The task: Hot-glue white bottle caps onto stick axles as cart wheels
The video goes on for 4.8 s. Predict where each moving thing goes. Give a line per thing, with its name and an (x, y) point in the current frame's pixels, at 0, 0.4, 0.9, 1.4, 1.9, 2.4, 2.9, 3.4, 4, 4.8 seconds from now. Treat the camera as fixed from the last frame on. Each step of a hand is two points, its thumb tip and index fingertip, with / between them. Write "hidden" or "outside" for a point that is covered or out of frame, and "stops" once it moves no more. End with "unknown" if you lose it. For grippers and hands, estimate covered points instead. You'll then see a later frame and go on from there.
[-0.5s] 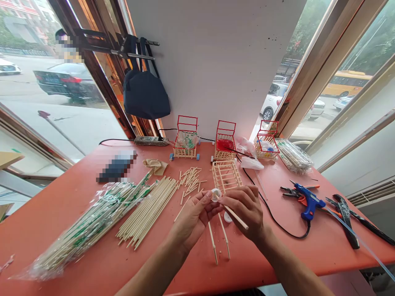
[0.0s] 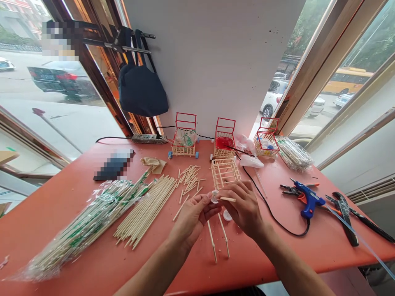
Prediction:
white bottle cap wheel on a wooden stick axle: (215, 197) (219, 195) (218, 198) (219, 200) (231, 196) (225, 204) (225, 206) (226, 200) (219, 203) (219, 203)
left hand: (214, 192)/(213, 198) (212, 189)/(217, 197) (218, 195)/(220, 202) (220, 196)/(221, 205) (223, 205)/(217, 200) (229, 208)/(218, 204) (227, 210)/(219, 206) (226, 207)/(222, 197) (218, 199)/(223, 207) (217, 198)/(221, 206)
right hand: (221, 198)/(217, 201) (223, 190)/(222, 199) (221, 191)/(224, 202) (222, 192)/(226, 203) (235, 179)/(236, 190) (229, 184)/(231, 195) (229, 184)/(230, 196) (234, 182)/(235, 192) (224, 196)/(224, 205) (216, 208)/(216, 203)

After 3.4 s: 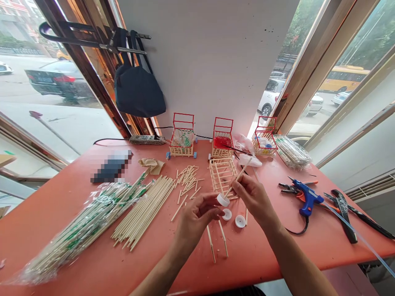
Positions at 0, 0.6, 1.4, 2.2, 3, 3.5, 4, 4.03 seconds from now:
white bottle cap wheel on a wooden stick axle: (223, 199) (217, 203) (217, 202) (215, 205) stops
left hand: (223, 206)/(219, 196) (216, 198)/(221, 206) (214, 197)/(219, 206) (214, 201)/(217, 207) (214, 199)/(222, 209) (213, 197)/(222, 208) (215, 200)/(221, 211) (215, 200)/(220, 211)
right hand: (231, 181)/(232, 191) (221, 196)/(221, 205) (214, 208)/(213, 202) (212, 211)/(211, 204) (215, 211)/(209, 205) (215, 210)/(209, 203) (215, 209)/(209, 207) (215, 209)/(209, 208)

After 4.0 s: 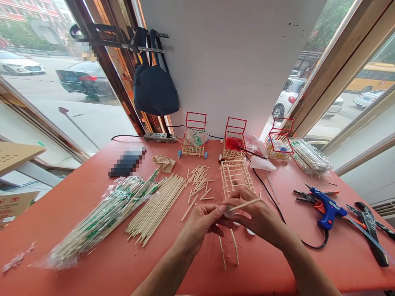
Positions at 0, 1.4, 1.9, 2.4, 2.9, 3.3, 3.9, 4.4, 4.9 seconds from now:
white bottle cap wheel on a wooden stick axle: (230, 210) (242, 204) (242, 207) (238, 215) (238, 219) (238, 219) (239, 219) (240, 218) (235, 216)
left hand: (229, 205)/(233, 216) (228, 203)/(235, 207) (235, 216)/(226, 209) (229, 218)/(236, 213) (228, 226)/(237, 220) (229, 225)/(237, 220) (231, 227)/(237, 222) (228, 216)/(230, 210) (233, 212)/(237, 224)
right hand: (228, 214)/(222, 212) (241, 210)/(233, 200) (246, 213)/(235, 210) (235, 223)/(233, 216) (236, 230)/(236, 220) (232, 229)/(239, 223) (234, 228)/(237, 219) (236, 227)/(236, 216) (231, 224)/(229, 216)

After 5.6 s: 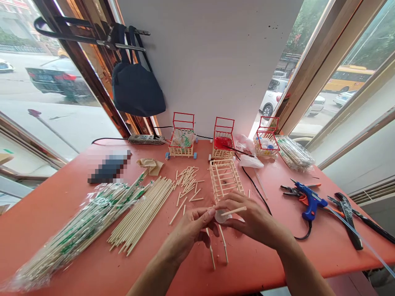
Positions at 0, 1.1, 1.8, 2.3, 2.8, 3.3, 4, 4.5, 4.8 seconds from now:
white bottle cap wheel on a wooden stick axle: (222, 215) (218, 215) (220, 214) (218, 218) (224, 212) (235, 200) (230, 197) (228, 195) (226, 191)
left hand: (218, 210)/(222, 224) (217, 212)/(219, 226) (214, 206)/(220, 222) (216, 212)/(217, 226) (214, 206)/(220, 220) (218, 210)/(214, 204) (223, 204)/(226, 194) (221, 199)/(226, 194) (218, 195)/(222, 191)
right hand: (219, 224)/(213, 215) (218, 220)/(218, 217) (219, 221)/(216, 212) (218, 226)/(212, 217) (223, 219)/(224, 214) (236, 204)/(236, 209) (232, 202)/(234, 207) (226, 201)/(229, 202) (227, 196)/(223, 189)

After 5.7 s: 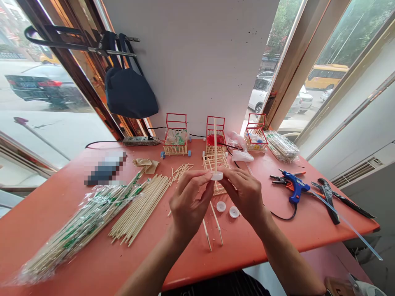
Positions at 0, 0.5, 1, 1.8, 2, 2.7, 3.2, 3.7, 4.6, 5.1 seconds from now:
white bottle cap wheel on a wooden stick axle: (217, 175) (218, 177) (218, 178) (217, 181) (218, 182) (216, 183) (216, 181) (208, 185) (209, 185) (227, 168)
left hand: (211, 178)/(215, 178) (211, 179)/(216, 180) (211, 181)/(216, 182) (211, 184)/(214, 186) (212, 184)/(215, 186) (209, 192)/(217, 187) (208, 181)/(217, 186) (205, 183)/(209, 188) (204, 179)/(212, 189) (211, 187)/(214, 191)
right hand: (219, 177)/(213, 171) (220, 177)/(213, 171) (221, 178)/(213, 172) (221, 182)/(213, 173) (222, 182)/(214, 175) (214, 190)/(213, 177) (214, 188)/(214, 177) (205, 190)/(204, 181) (207, 189)/(206, 183) (229, 169)/(217, 171)

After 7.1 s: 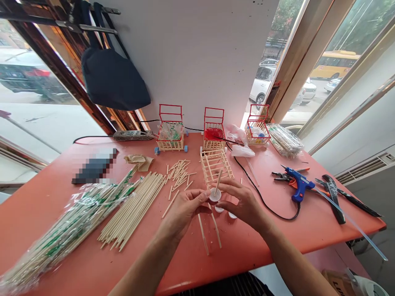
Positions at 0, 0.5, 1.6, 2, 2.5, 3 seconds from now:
left hand: (215, 191)/(216, 199) (218, 193)/(219, 199) (215, 188)/(216, 194) (208, 182)/(214, 186) (213, 188)/(218, 193) (212, 188)/(217, 192)
right hand: (215, 205)/(210, 186) (221, 192)/(221, 198) (223, 199)/(220, 188) (231, 191)/(225, 193) (226, 193)/(221, 196) (224, 192)/(219, 196)

